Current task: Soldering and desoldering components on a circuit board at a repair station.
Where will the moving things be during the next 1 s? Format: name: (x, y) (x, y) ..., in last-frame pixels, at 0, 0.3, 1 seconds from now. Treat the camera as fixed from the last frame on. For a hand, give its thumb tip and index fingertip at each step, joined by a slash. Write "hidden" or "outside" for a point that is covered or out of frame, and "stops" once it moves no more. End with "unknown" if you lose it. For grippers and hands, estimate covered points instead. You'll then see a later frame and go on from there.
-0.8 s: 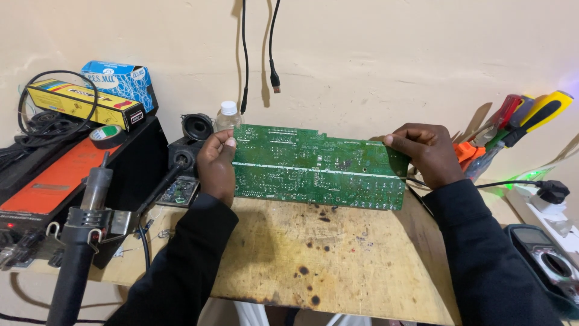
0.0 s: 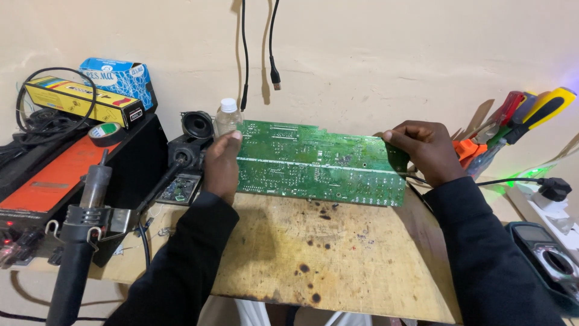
green circuit board: (320, 165) (322, 162) (322, 177)
left hand: (237, 133)/(246, 134) (246, 138)/(253, 142) (258, 149)/(258, 152)
right hand: (387, 134)/(388, 139) (383, 134)/(383, 139) (376, 145)/(375, 146)

